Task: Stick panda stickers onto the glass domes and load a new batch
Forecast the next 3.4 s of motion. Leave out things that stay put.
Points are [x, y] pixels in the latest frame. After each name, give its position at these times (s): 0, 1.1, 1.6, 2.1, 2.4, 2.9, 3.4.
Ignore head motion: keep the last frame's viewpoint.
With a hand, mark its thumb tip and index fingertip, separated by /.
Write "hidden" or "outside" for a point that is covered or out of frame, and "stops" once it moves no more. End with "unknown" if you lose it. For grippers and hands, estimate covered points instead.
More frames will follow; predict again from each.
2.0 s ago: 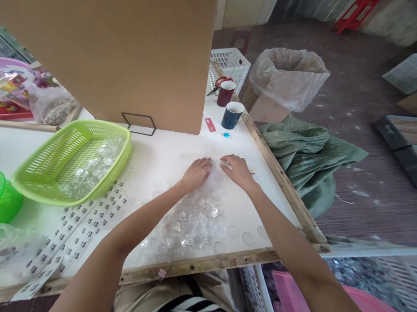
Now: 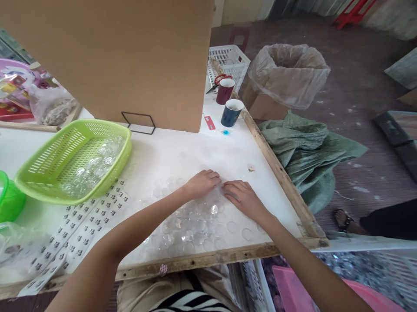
clear glass dome: [262, 228] [262, 228] [262, 228] [262, 228] [257, 219] hidden hidden
left hand: [215, 184]/[218, 184] [214, 197]/[217, 189] [229, 189]/[233, 190] [230, 203]/[233, 198] [241, 234]/[245, 229] [253, 232]/[261, 228] [244, 216]/[246, 200]
right hand: [226, 194]/[221, 190] [236, 195]/[234, 195] [245, 200]/[242, 195] [258, 225]/[261, 221] [257, 223]/[258, 222] [262, 217]/[264, 222] [253, 197]/[251, 189]

